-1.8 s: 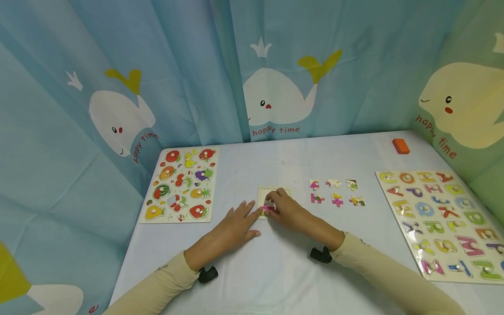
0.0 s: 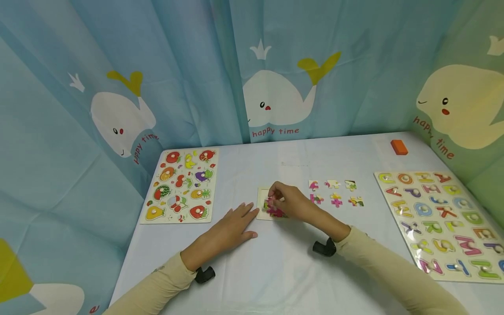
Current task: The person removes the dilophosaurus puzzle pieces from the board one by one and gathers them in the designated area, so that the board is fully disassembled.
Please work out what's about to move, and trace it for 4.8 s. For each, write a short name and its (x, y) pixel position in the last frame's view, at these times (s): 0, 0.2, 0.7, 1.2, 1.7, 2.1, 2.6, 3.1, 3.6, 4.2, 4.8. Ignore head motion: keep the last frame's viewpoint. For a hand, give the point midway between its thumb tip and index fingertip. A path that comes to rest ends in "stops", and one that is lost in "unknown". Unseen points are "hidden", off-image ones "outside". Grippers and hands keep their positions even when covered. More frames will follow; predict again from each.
pink and green corner puzzle piece: (269, 205) (284, 195) (322, 211) stops
pink edge puzzle piece: (276, 213) (276, 213) (276, 213) (276, 213) (276, 213) (276, 213) (276, 213) (274, 211) (274, 211) (275, 210) (326, 199)
right hand: (281, 200) (295, 193) (333, 206) (328, 210) (325, 210) (306, 204) (288, 211) (288, 213) (287, 212) (289, 209) (338, 200)

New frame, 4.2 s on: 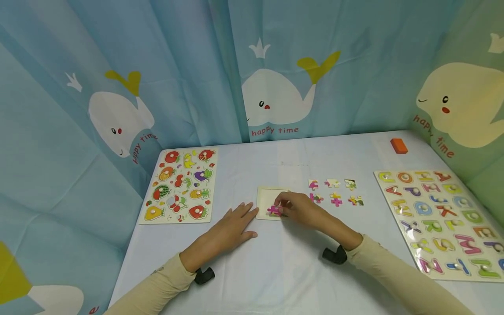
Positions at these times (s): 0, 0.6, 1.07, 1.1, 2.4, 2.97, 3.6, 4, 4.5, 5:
pink edge puzzle piece: (275, 210) (326, 198) (340, 216) (340, 216) hidden (340, 216) stops
green and pink corner puzzle piece: (285, 211) (285, 211) (285, 211) (285, 211) (285, 211) (284, 210) (285, 210) (286, 209) (323, 193) (364, 216)
right hand: (289, 209) (338, 199) (355, 214) (355, 214) (302, 201) (292, 212) (292, 210) (296, 207) (334, 191) (375, 213)

